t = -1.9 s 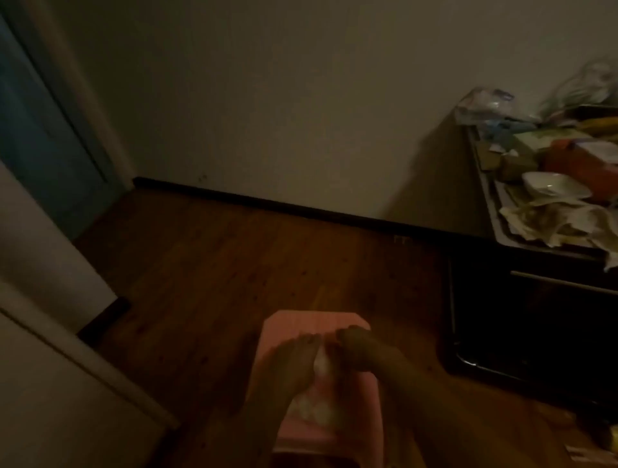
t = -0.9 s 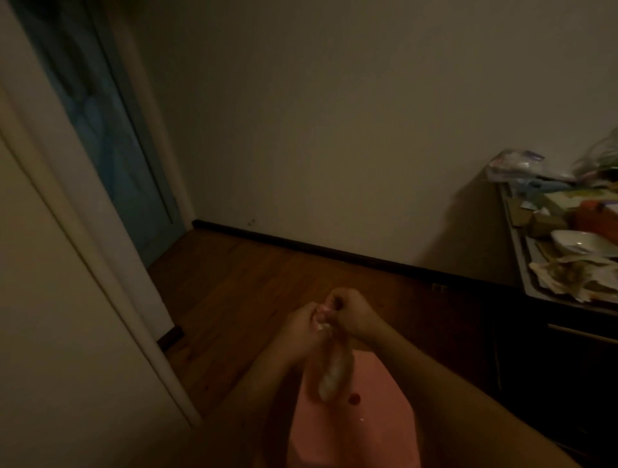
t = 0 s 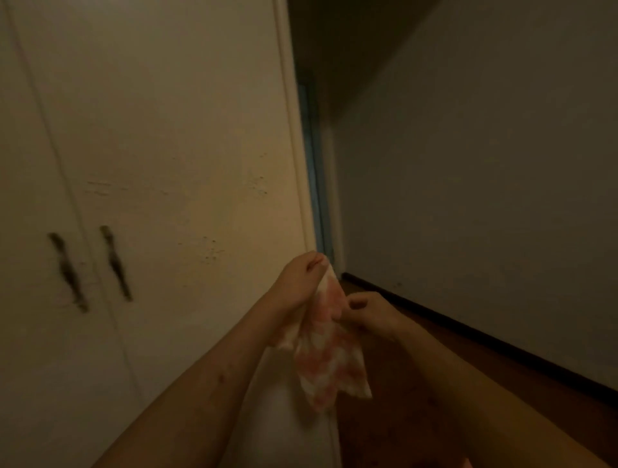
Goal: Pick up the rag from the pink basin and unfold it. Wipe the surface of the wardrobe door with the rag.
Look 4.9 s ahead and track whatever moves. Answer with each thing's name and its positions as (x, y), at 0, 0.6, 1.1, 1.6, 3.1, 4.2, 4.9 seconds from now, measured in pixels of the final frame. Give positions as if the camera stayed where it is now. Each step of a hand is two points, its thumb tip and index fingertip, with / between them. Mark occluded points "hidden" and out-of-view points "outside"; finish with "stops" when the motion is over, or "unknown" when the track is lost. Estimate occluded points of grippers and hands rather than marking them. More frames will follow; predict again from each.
pink and white patterned rag: (323, 347) (141, 298) outside outside outside outside outside
left hand: (325, 260)/(322, 273) (87, 193)/(71, 220) outside outside outside outside outside
right hand: (332, 316)/(334, 315) (214, 297)/(216, 305) (77, 183)/(83, 184) outside outside outside outside

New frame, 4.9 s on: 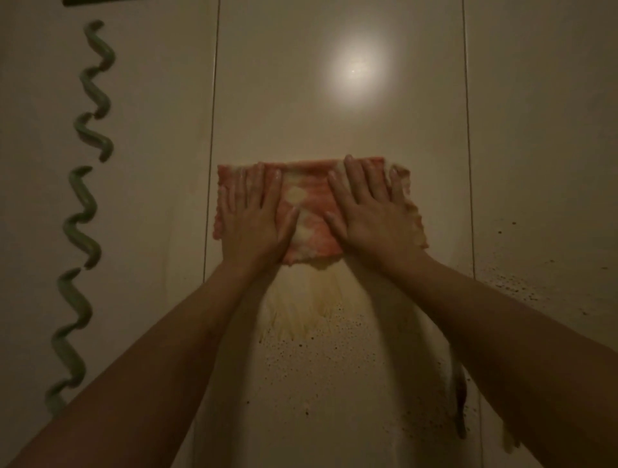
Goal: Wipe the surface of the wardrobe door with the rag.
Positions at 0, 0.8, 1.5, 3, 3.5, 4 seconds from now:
pink and white patterned rag: (313, 209) (287, 226) (289, 313) (319, 379) (343, 279) (337, 313)
left hand: (294, 207)/(274, 169) (265, 230)/(245, 191) (265, 317)/(243, 276) (301, 381)/(282, 331) (330, 278)/(309, 238) (325, 314)/(308, 271)
right hand: (327, 209)/(337, 168) (300, 225)/(311, 183) (306, 317)/(310, 275) (332, 385)/(328, 338) (347, 284)/(351, 241) (345, 317)/(349, 273)

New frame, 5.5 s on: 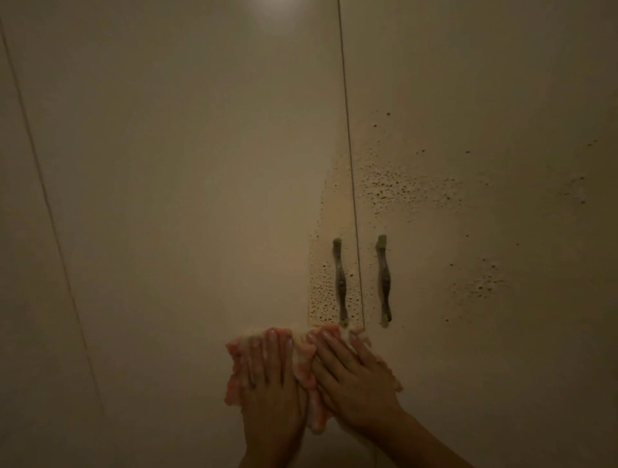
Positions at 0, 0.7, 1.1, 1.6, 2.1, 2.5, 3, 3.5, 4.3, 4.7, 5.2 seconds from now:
pink and white patterned rag: (309, 374) (430, 363) (490, 352) (545, 337) (571, 264) (571, 186) (549, 92) (529, 180) (511, 304) (508, 292) (510, 177)
left hand: (300, 375)/(282, 332) (420, 362)/(410, 321) (475, 353)/(466, 308) (527, 342)/(521, 298) (567, 265)/(550, 220) (571, 183)/(554, 139) (548, 91)/(534, 36) (519, 177)/(508, 127) (491, 304)/(484, 261) (497, 298)/(489, 256) (505, 179)/(498, 130)
right hand: (321, 374)/(312, 346) (437, 362)/(429, 336) (498, 345)/(486, 324) (553, 326)/(547, 295) (568, 258)/(584, 213) (573, 182)/(590, 137) (556, 90)/(578, 39) (535, 181)/(561, 132) (513, 300)/(528, 255) (510, 290)/(513, 244) (507, 174)/(522, 126)

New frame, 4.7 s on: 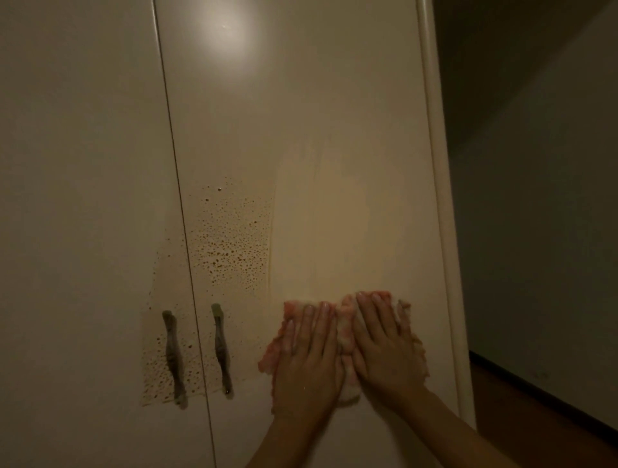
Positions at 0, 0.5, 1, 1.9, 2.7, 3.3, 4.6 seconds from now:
pink and white patterned rag: (346, 347) (332, 243) (311, 170) (168, 178) (166, 227) (262, 226) (310, 362)
left hand: (336, 355)/(329, 313) (325, 245)/(315, 203) (305, 171)/(296, 128) (158, 183)/(144, 133) (155, 233)/(135, 186) (251, 227)/(236, 185) (301, 370)/(287, 326)
right hand: (352, 344)/(351, 301) (332, 240)/(341, 199) (312, 168)/(324, 127) (173, 177)/(183, 132) (176, 229)/(168, 186) (270, 228)/(268, 192) (317, 362)/(311, 319)

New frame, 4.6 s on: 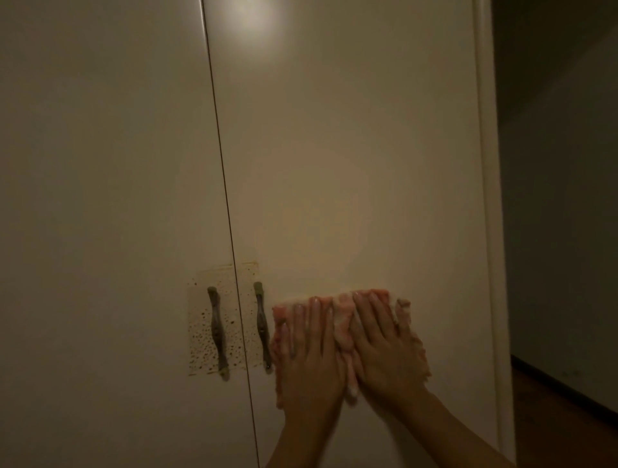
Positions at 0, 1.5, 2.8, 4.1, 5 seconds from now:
pink and white patterned rag: (346, 344) (279, 237) (114, 316) (258, 430) (425, 394)
left hand: (337, 352)/(322, 309) (266, 241)/(259, 198) (90, 327)/(80, 282) (251, 438)/(241, 387) (417, 399)/(410, 354)
right hand: (352, 345)/(346, 303) (282, 238)/(292, 197) (131, 318)/(145, 271) (266, 433)/(264, 380) (423, 394)/(430, 347)

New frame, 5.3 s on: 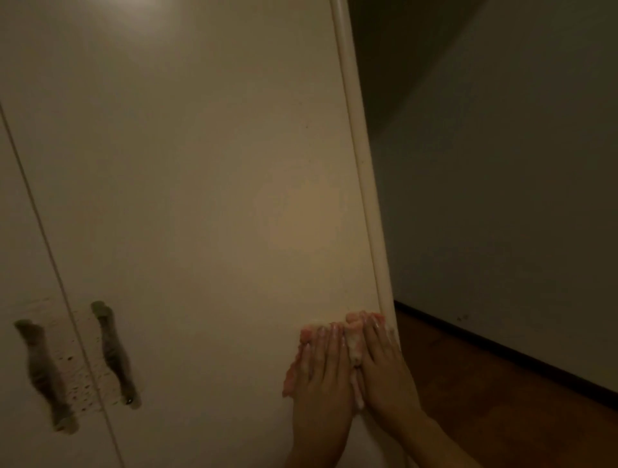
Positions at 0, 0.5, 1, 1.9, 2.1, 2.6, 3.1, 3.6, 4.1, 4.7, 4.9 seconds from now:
pink and white patterned rag: (352, 364) (362, 327) (343, 219) (295, 86) (281, 94) (175, 104) outside outside outside outside outside
left hand: (345, 375)/(339, 329) (357, 339)/(351, 302) (337, 232)/(325, 193) (295, 87)/(283, 40) (275, 99)/(265, 53) (163, 111)/(152, 56) outside outside outside outside outside
right hand: (350, 363)/(353, 319) (357, 325)/(360, 289) (338, 217)/(346, 180) (296, 84)/(311, 39) (282, 94)/(299, 46) (179, 99)/(193, 47) outside outside outside outside outside

